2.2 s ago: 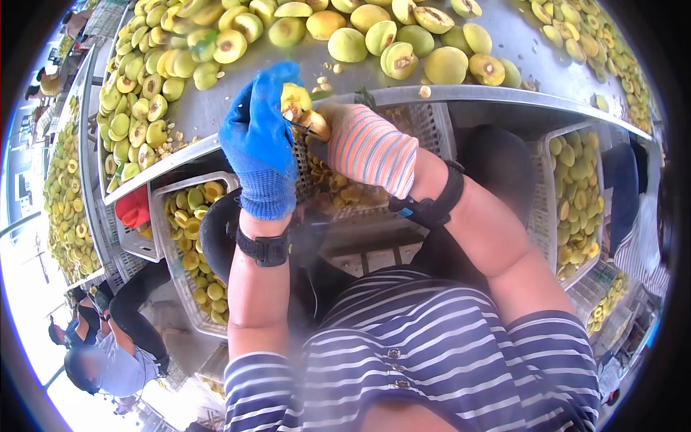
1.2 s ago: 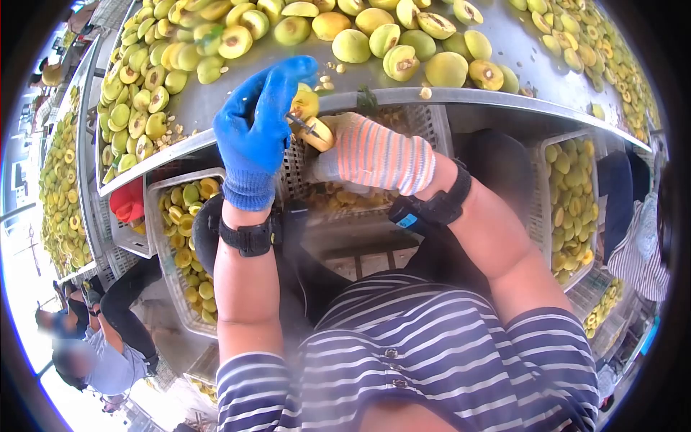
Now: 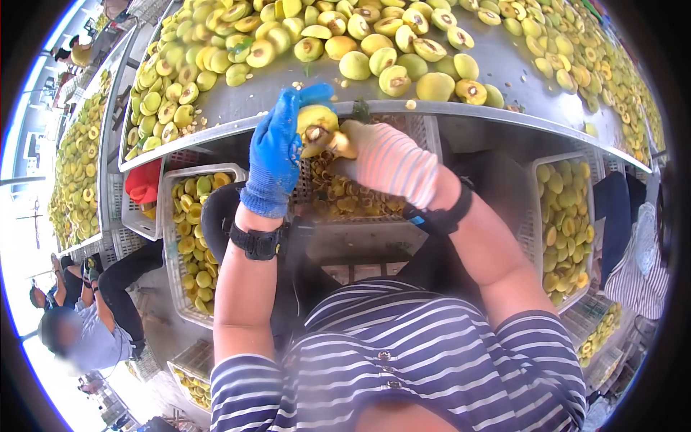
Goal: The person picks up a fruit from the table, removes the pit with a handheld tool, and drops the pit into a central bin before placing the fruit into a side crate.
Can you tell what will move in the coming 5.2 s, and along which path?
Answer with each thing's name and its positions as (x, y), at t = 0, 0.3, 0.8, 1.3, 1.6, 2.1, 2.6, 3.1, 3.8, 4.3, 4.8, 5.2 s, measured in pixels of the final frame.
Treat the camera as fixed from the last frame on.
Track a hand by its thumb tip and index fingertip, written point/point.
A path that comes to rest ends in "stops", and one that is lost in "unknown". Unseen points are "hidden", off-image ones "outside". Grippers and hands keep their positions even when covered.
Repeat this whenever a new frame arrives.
pitting tool with wooden handle: (339, 144) (386, 159) (409, 123) (350, 111) (328, 122) (322, 135) (321, 138) (312, 157) (361, 172) (395, 169) (361, 125) (332, 125)
yellow-green peach half: (315, 126) (270, 129) hidden hidden hidden hidden hidden hidden hidden hidden hidden hidden
yellow-green peach half: (355, 66) (355, 66) (360, 63) (325, 95) (306, 110) (311, 109) (307, 112) (302, 133) hidden hidden hidden hidden
yellow-green peach half: (395, 81) (395, 81) (395, 81) (395, 81) (395, 81) (395, 81) (395, 81) (395, 81) (395, 81) (397, 75) (347, 109) (302, 110)
left hand: (286, 96)/(313, 93) (232, 102)/(263, 92) (366, 73)/(366, 40) (333, 87)/(346, 65) (312, 94)/(322, 80) (296, 77)/(319, 75) (304, 85)/(316, 61) (294, 82)/(329, 102) (293, 163)/(285, 126) (410, 85)/(389, 60) (328, 81)/(350, 76) (274, 69)/(316, 84)
right hand: (342, 163)/(346, 149) (404, 173)/(403, 161) (409, 140)/(421, 124) (349, 130)/(358, 111) (342, 131)/(344, 123) (317, 158)/(314, 153) (318, 171)/(314, 159) (313, 192)/(312, 187) (374, 196)/(371, 179) (414, 178)/(413, 167) (350, 151)/(357, 125) (334, 144)/(342, 121)

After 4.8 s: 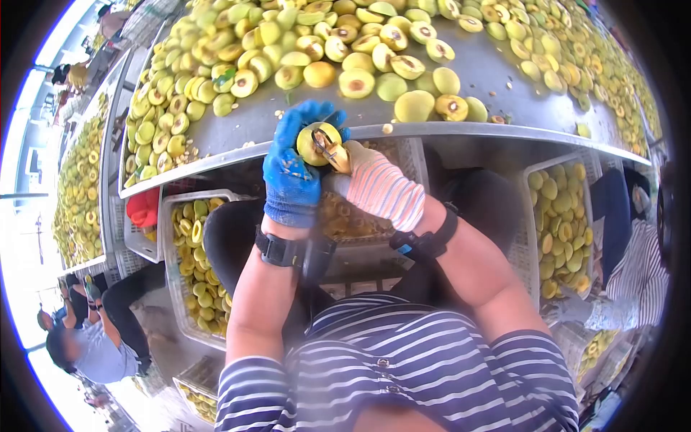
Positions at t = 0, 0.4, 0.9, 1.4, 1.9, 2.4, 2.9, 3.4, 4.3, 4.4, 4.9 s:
pitting tool with wooden handle: (336, 156) (310, 156) (307, 165) (303, 165) (310, 166) (296, 176) (331, 190) (361, 190) (312, 152) (307, 156) (307, 169)
yellow-green peach half: (317, 144) (279, 148) (285, 148) (281, 147) (305, 126) (293, 159) (246, 161) hidden hidden hidden hidden
yellow-green peach half: (356, 83) (356, 83) (356, 83) (356, 83) (356, 83) (356, 83) (356, 83) (356, 83) (273, 141) (281, 145) (284, 154)
left hand: (296, 118)/(318, 110) (245, 110)/(287, 121) (255, 112)/(287, 122) (255, 120)/(287, 122) (286, 113)/(297, 116) (276, 123)/(303, 140) (200, 130)/(250, 130) (363, 84)/(348, 58) (256, 123)/(276, 99) (266, 122)/(284, 104) (282, 137)/(293, 124)
right hand: (326, 182)/(333, 155) (312, 175)/(319, 151) (308, 182)/(309, 172) (297, 183)/(296, 177) (288, 186)/(286, 177) (287, 213)/(297, 207) (342, 213)/(344, 198) (372, 209)/(376, 192) (306, 168)/(319, 148) (311, 169)/(322, 151) (316, 186)/(323, 163)

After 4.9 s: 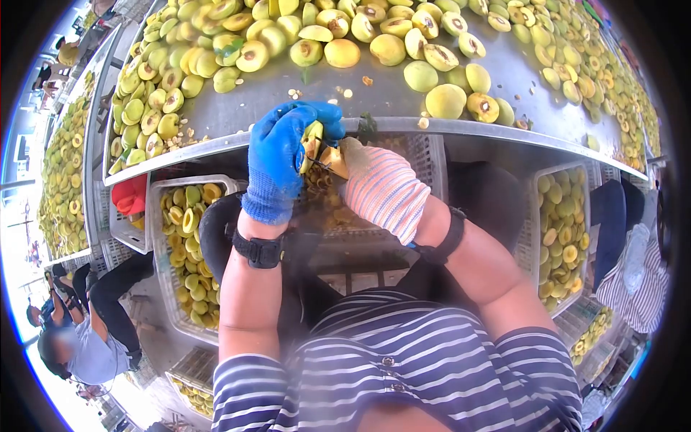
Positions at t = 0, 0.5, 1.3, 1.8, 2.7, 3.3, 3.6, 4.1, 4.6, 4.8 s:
pitting tool with wooden handle: (331, 161) (333, 160) (328, 174) (374, 179) (398, 131) (339, 136) (331, 144) (350, 145) (342, 166) (346, 171)
yellow-green peach half: (311, 144) (324, 130) (329, 144) (290, 173) hidden hidden hidden hidden hidden hidden
orange-yellow peach half: (341, 53) (341, 53) (341, 53) (341, 53) (309, 71) (317, 116) (313, 128) (336, 120) (338, 135) (327, 134)
left hand: (320, 125)/(331, 109) (313, 96)/(341, 109) (313, 87)/(352, 121) (243, 131)/(307, 140) (298, 45)/(314, 55) (299, 105)/(307, 85) (316, 124)/(312, 97) (320, 83)/(344, 94) (330, 84)/(366, 112) (298, 86)/(348, 101)
right hand: (342, 181)/(350, 155) (331, 181)/(332, 169) (318, 210)/(320, 204) (373, 228)/(375, 207) (386, 159)/(391, 143) (355, 152)/(358, 135) (354, 152)/(355, 143) (341, 183)/(345, 170) (335, 208)/(340, 206) (349, 217)/(350, 213)

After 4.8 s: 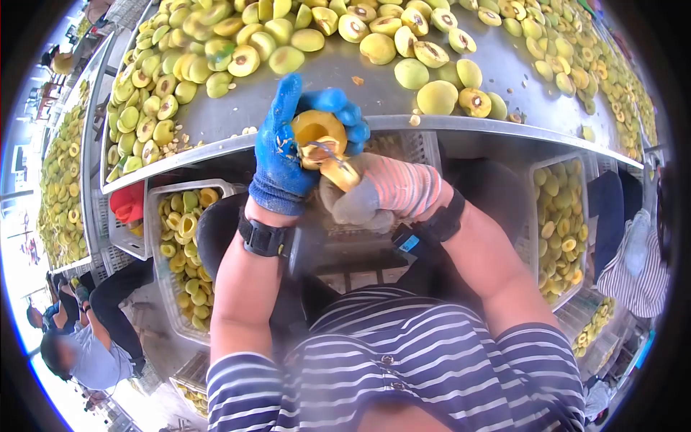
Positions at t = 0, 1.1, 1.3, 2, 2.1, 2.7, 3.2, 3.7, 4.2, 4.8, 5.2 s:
pitting tool with wooden handle: (338, 171) (415, 134) (382, 117) (327, 133) (326, 135) (342, 131) (340, 140) (330, 140) (342, 138) (328, 165) (337, 174)
yellow peach half: (377, 49) (352, 58) (349, 90) (311, 109) (309, 113) (314, 113) (290, 128) (306, 128) (308, 110) (329, 142) (298, 128)
left hand: (287, 88)/(337, 101) (358, 39)/(364, 40) (343, 65)/(370, 61) (296, 94)/(310, 78) (292, 105)/(307, 90) (300, 96)/(315, 76) (297, 127)/(286, 100) (304, 116)/(318, 95) (312, 91)/(334, 86) (334, 110)/(349, 122) (284, 88)/(323, 97)
right hand: (342, 216)/(343, 212) (414, 156)/(422, 140) (373, 140)/(386, 122) (323, 154)/(323, 138) (330, 154)/(331, 141) (325, 142)/(333, 130) (327, 151)/(332, 130) (349, 150)/(349, 137) (337, 156)/(342, 146) (318, 204)/(332, 206) (331, 216)/(338, 209)

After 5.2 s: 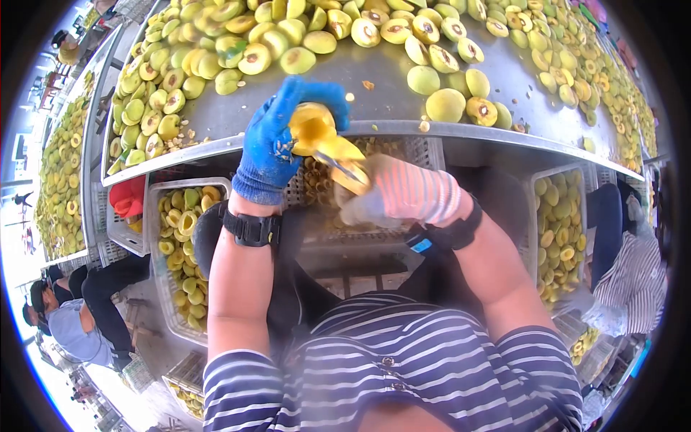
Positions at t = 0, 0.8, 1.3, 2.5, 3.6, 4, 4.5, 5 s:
pitting tool with wooden handle: (349, 175) (388, 209) (347, 224) (353, 136) (337, 141) (372, 117) (368, 131) (351, 151)
yellow-green peach half: (255, 58) (255, 58) (255, 58) (296, 105) (312, 119) (339, 118) (341, 133) (327, 139)
left hand: (302, 86)/(339, 98) (185, 260)/(177, 256) (231, 275)/(216, 263) (299, 90)/(306, 70) (305, 95)/(325, 85) (330, 104)/(340, 89) (343, 118)/(354, 99) (345, 126)/(351, 110)
right hand: (342, 217)/(348, 210) (392, 223)/(388, 207) (359, 235)/(363, 221) (339, 164)/(346, 135) (323, 155)/(329, 142) (344, 145)/(362, 117) (366, 151)/(367, 131) (366, 165)/(370, 148)

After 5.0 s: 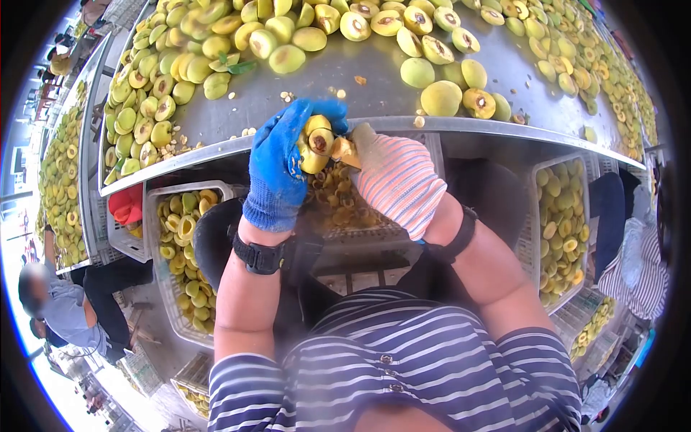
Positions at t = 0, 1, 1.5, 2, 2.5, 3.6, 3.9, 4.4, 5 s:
pitting tool with wooden handle: (343, 151) (332, 176) (346, 209) (366, 200) (381, 158) (329, 162) (336, 171) (362, 197) (382, 207)
yellow-green peach half: (315, 143) (323, 146) (246, 177) hidden hidden hidden hidden hidden hidden
green peach half with reddish blush: (286, 58) (286, 58) (286, 58) (286, 58) (280, 75) (319, 130) (331, 138) hidden hidden
left hand: (334, 129)/(339, 111) (328, 96)/(350, 130) (201, 124)/(257, 123) (213, 122)/(203, 103) (277, 51)/(292, 55) (301, 86)/(335, 104) (323, 80)/(359, 112) (152, 204)/(161, 188) (415, 84)/(434, 71)
right hand: (359, 166)/(362, 147) (323, 216)/(340, 222) (352, 237)/(357, 222) (391, 207)/(390, 201) (380, 180)/(386, 159) (316, 201)/(324, 200) (326, 210)/(334, 210) (385, 204)/(378, 192) (406, 214)/(402, 209)

